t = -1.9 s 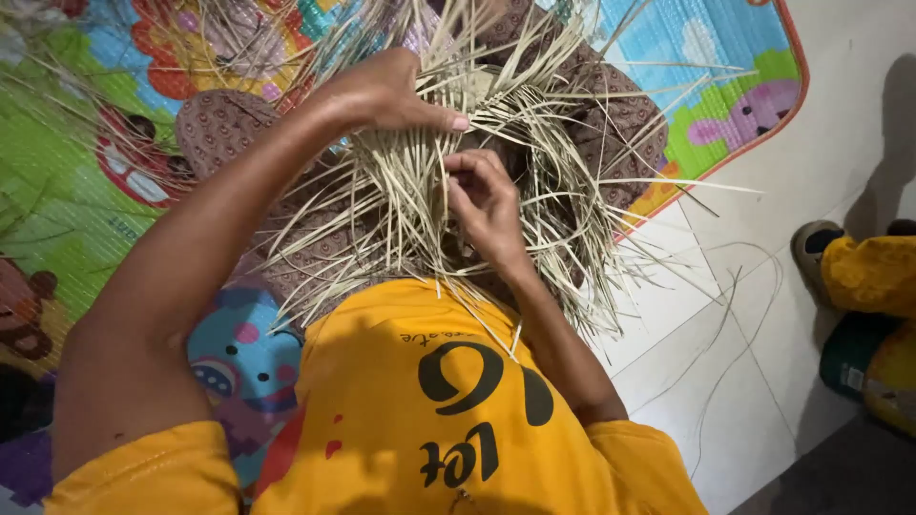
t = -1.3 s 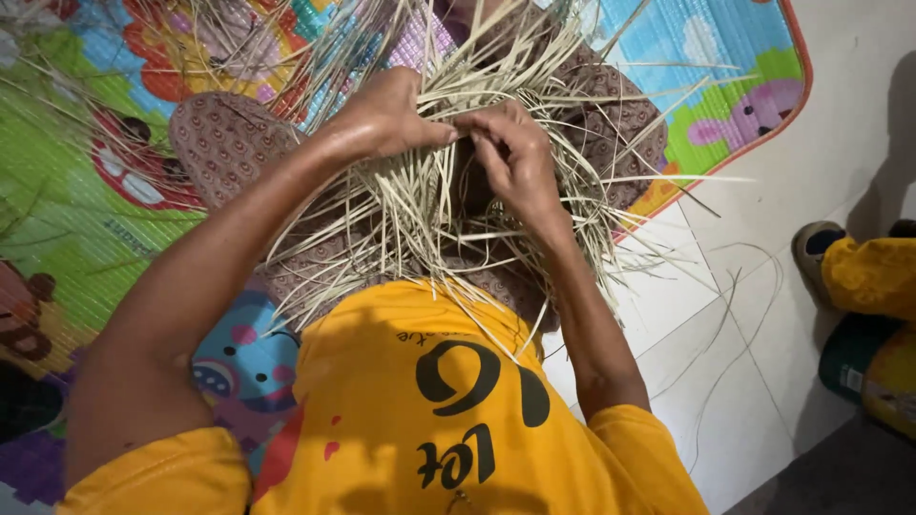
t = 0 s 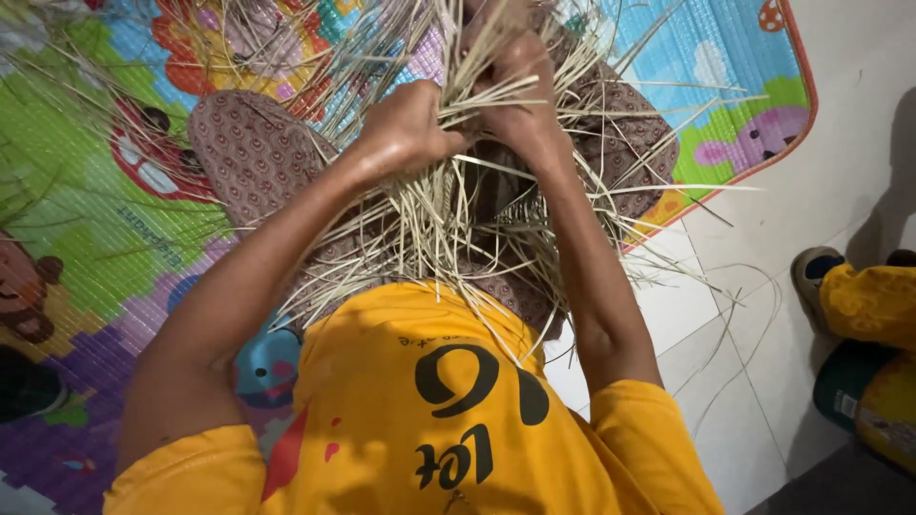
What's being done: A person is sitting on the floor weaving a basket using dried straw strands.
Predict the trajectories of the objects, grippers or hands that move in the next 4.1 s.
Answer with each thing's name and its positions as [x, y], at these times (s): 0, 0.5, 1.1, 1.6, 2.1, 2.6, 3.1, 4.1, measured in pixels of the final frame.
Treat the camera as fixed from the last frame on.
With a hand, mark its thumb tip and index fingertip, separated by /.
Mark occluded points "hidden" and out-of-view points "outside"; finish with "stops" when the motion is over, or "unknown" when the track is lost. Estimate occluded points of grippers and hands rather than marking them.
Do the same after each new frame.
partly woven straw basket: [479, 160] [480, 160] [484, 163] [478, 166] [473, 161] [457, 171] [471, 167] [484, 171]
left hand: [454, 148]/[446, 129] [461, 143]/[434, 97] [414, 123]/[400, 73] [404, 135]/[418, 124] [426, 166]/[450, 157] [360, 163]/[392, 156] [316, 64]/[339, 69] [441, 143]/[389, 136]
right hand: [485, 62]/[476, 62] [548, 129]/[545, 116] [532, 207]/[535, 192] [526, 163]/[572, 115] [521, 164]/[584, 114] [507, 174]/[561, 116] [557, 186]/[627, 98] [469, 180]/[473, 158]

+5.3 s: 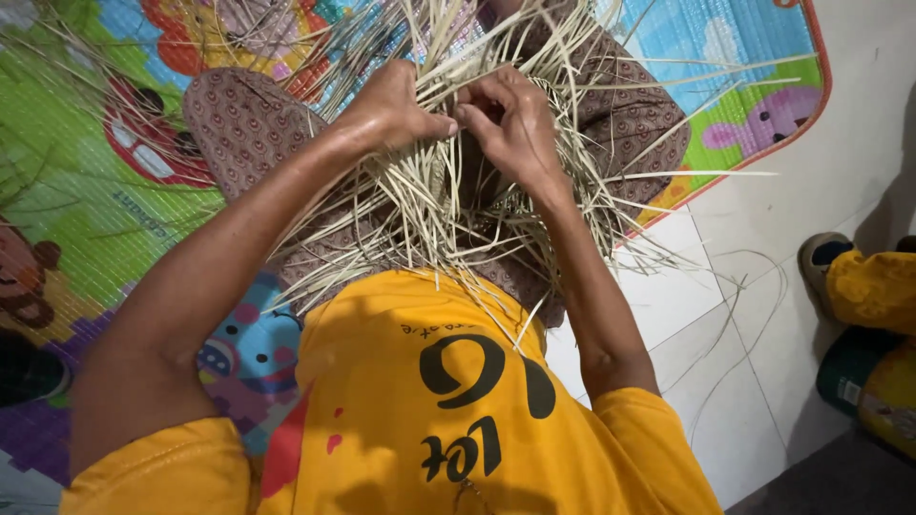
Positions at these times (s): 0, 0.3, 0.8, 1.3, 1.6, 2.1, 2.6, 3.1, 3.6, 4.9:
partly woven straw basket: [475, 154] [473, 154] [480, 151] [478, 146] [478, 145] [479, 145] [482, 144] [465, 145] [462, 153] [449, 144]
left hand: [451, 129]/[421, 88] [441, 131]/[429, 99] [457, 111]/[443, 82] [452, 117]/[424, 113] [434, 122]/[424, 105] [448, 118]/[426, 108] [456, 124]/[420, 76] [392, 138]/[373, 119] [380, 156]/[371, 172] [342, 140]/[350, 133]
right hand: [463, 107]/[465, 106] [462, 104]/[457, 103] [477, 128]/[474, 111] [477, 115]/[468, 103] [480, 114]/[471, 102] [464, 121]/[462, 117] [426, 208]/[429, 213] [464, 139]/[452, 110] [421, 169]/[423, 168] [374, 146]/[345, 134]

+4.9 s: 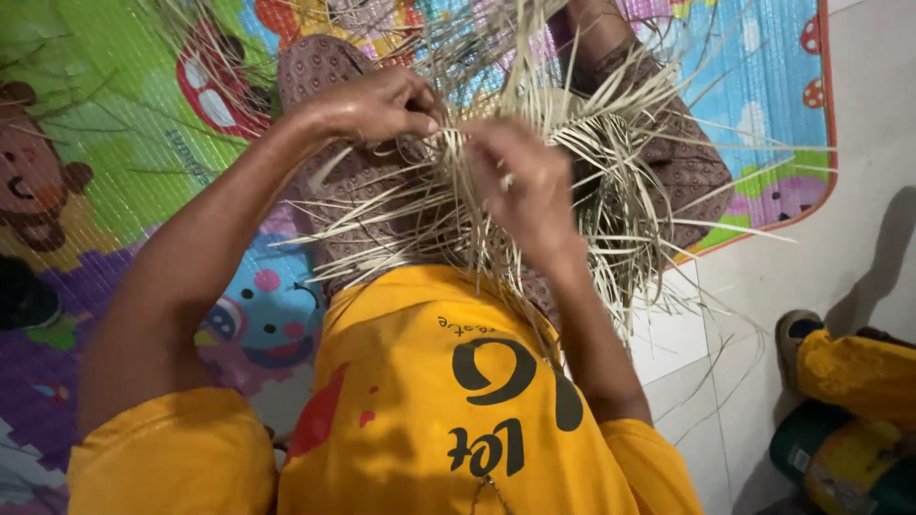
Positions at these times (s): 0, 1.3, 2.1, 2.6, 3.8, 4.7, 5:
left hand: [429, 132]/[434, 126] [450, 136]/[451, 104] [443, 142]/[444, 123] [447, 138]/[447, 106] [449, 129]/[452, 110] [453, 129]/[451, 124] [447, 133]/[451, 118]
right hand: [476, 145]/[459, 128] [497, 143]/[501, 134] [457, 130]/[459, 121] [465, 149]/[460, 147] [460, 151]/[457, 146] [476, 102]/[480, 91] [468, 112]/[467, 109]

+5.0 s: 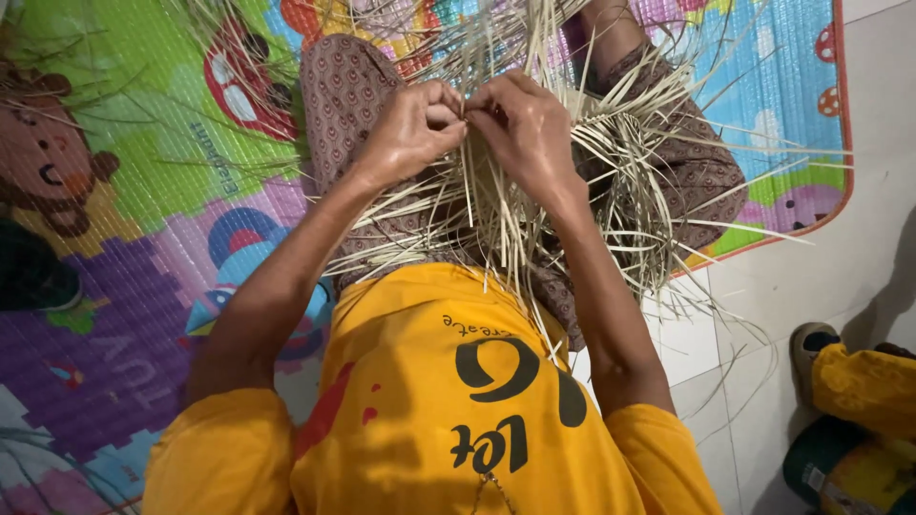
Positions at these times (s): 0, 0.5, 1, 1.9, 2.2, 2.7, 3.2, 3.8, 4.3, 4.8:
left hand: [457, 131]/[461, 115] [466, 124]/[464, 116] [466, 129]/[465, 107] [471, 139]/[468, 125] [471, 135]/[464, 132] [469, 133]/[464, 131] [474, 134]/[468, 133] [473, 133]/[466, 123] [471, 139]/[466, 118] [483, 134]/[482, 116]
right hand: [478, 110]/[476, 107] [457, 163]/[459, 158] [486, 167]/[493, 134] [492, 120]/[501, 122] [471, 120]/[463, 111] [484, 125]/[493, 107] [488, 146]/[485, 143] [506, 134]/[511, 114] [487, 127]/[509, 133] [484, 144]/[489, 135]

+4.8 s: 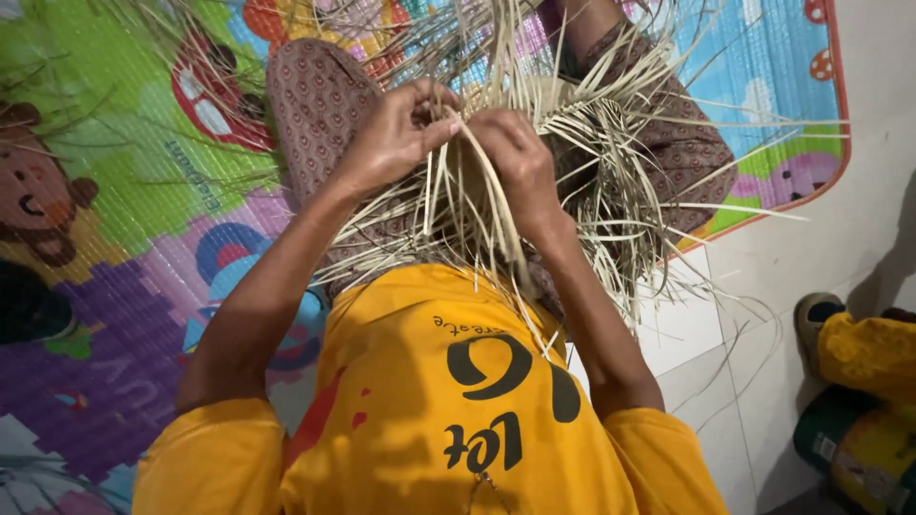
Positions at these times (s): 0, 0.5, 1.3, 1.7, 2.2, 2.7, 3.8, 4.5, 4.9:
left hand: [456, 129]/[455, 110] [458, 128]/[453, 111] [454, 123]/[454, 119] [461, 120]/[449, 128] [458, 126]/[448, 136] [457, 125]/[454, 137] [457, 145]/[465, 141] [472, 123]/[454, 131] [459, 133]/[466, 130]
right hand: [460, 139]/[463, 129] [459, 136]/[469, 130] [463, 142]/[467, 147] [480, 133]/[482, 137] [466, 135]/[474, 127] [464, 145]/[474, 145] [468, 102]/[471, 101] [469, 146]/[482, 128] [476, 82]/[479, 88]

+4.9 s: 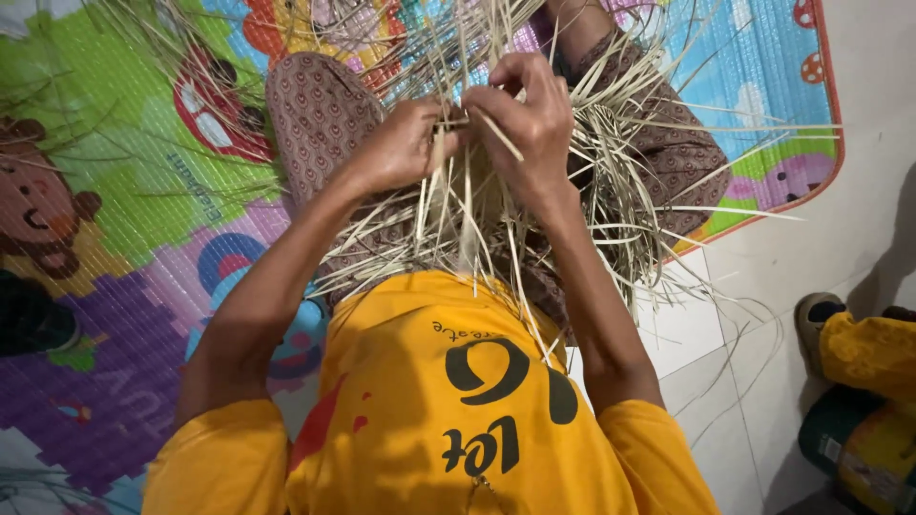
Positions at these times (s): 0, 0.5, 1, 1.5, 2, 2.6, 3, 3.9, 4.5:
left hand: [454, 139]/[461, 136] [467, 130]/[459, 118] [473, 134]/[470, 121] [471, 127]/[453, 125] [471, 126]/[434, 135] [465, 126]/[458, 127] [469, 129]/[439, 133] [470, 131]/[466, 123] [466, 129]/[461, 110]
right hand: [469, 89]/[472, 94] [483, 121]/[485, 121] [475, 101]/[473, 99] [475, 166]/[472, 164] [514, 142]/[506, 144] [497, 150]/[503, 141] [500, 130]/[499, 125] [504, 149]/[512, 123] [480, 129]/[490, 110]

